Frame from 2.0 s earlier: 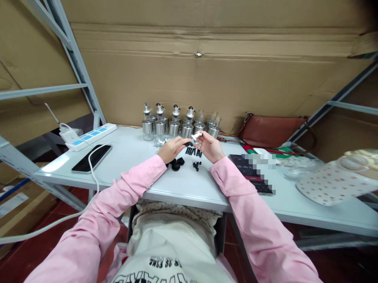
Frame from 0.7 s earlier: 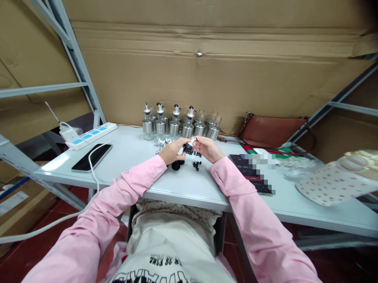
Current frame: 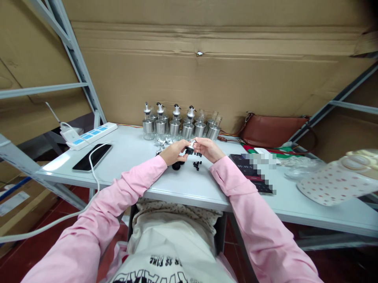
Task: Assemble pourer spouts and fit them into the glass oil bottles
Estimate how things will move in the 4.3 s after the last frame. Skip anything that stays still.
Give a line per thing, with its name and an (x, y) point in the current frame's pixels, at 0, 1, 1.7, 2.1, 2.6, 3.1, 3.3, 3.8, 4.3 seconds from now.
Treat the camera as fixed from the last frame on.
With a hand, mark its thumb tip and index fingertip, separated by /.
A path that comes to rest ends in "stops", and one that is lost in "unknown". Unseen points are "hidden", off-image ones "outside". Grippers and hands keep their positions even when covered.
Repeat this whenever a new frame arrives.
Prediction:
silver pourer spout top: (192, 145) (185, 142) (185, 143) (185, 144) (186, 144) (186, 144) (186, 144) (185, 142) (185, 140)
round black spout stopper: (188, 150) (185, 144) (185, 146) (185, 147) (186, 147) (186, 148) (186, 148) (184, 146) (181, 146)
left hand: (185, 154)/(190, 148) (186, 145)/(183, 144) (184, 149)/(181, 150) (182, 152)/(180, 150) (182, 152)/(180, 151) (182, 152)/(181, 152) (182, 152)/(181, 152) (186, 148)/(189, 142) (184, 146)/(187, 144)
right hand: (195, 139)/(192, 143) (186, 146)/(187, 143) (186, 150)/(185, 143) (187, 152)/(185, 144) (188, 152)/(187, 146) (189, 152)/(189, 147) (188, 152)/(189, 148) (191, 145)/(188, 142) (203, 149)/(203, 149)

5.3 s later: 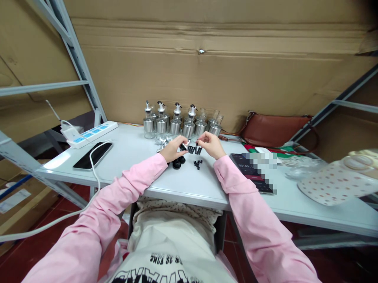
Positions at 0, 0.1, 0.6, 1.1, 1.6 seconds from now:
black spout lever: (197, 145) (194, 143) (191, 140) stops
left hand: (187, 151)/(187, 145) (186, 151)/(186, 143) (188, 153)/(191, 134) (188, 153)/(192, 138) (189, 151)/(191, 136)
right hand: (197, 142)/(199, 141) (194, 141)/(195, 140) (193, 141)/(190, 139) stops

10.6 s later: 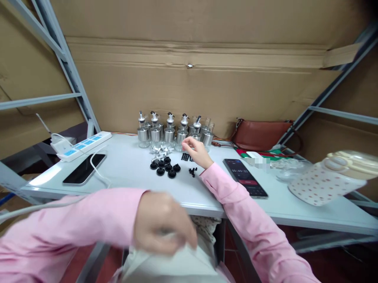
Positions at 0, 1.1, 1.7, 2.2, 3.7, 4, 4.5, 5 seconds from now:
silver pourer spout top: hidden hidden (159, 151) (167, 147) (180, 152) stops
right hand: (183, 145)/(183, 147) (185, 154)/(184, 156) (186, 152)/(186, 154) (182, 155)/(182, 153) (185, 150)/(185, 152) (195, 167)/(193, 165) (193, 173)/(190, 171) (196, 167)/(197, 165)

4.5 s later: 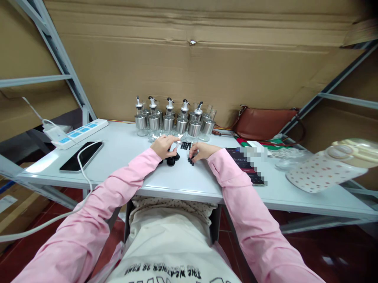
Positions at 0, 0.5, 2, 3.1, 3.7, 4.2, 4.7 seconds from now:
small black spout plug: hidden hidden hidden (186, 147) (186, 137) (186, 137) hidden
right hand: (193, 161)/(189, 159) (195, 155)/(196, 153) (195, 157)/(195, 156) (183, 146)/(188, 151) (187, 138)/(188, 136) (188, 136)/(187, 135) (189, 137)/(182, 137)

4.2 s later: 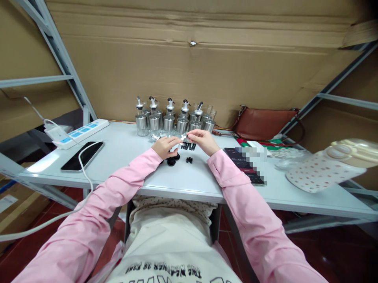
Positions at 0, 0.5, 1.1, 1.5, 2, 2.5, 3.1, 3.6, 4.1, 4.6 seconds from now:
silver pourer spout top: (182, 139) (183, 139) (184, 141) (187, 134) (191, 134) (191, 134) (186, 137) stops
round black spout stopper: hidden hidden hidden (167, 148) (167, 148) (169, 146) (182, 142) stops
left hand: (175, 148)/(181, 143) (176, 147)/(183, 142) (176, 148)/(183, 143) (165, 137)/(168, 127) (167, 145)/(168, 144) (169, 143)/(169, 144) (179, 143)/(180, 144) stops
right hand: (188, 136)/(188, 135) (189, 137)/(182, 137) (188, 139)/(183, 138) (191, 131)/(186, 132) (196, 127)/(194, 129) (196, 129)/(193, 130) (189, 133)/(188, 135) stops

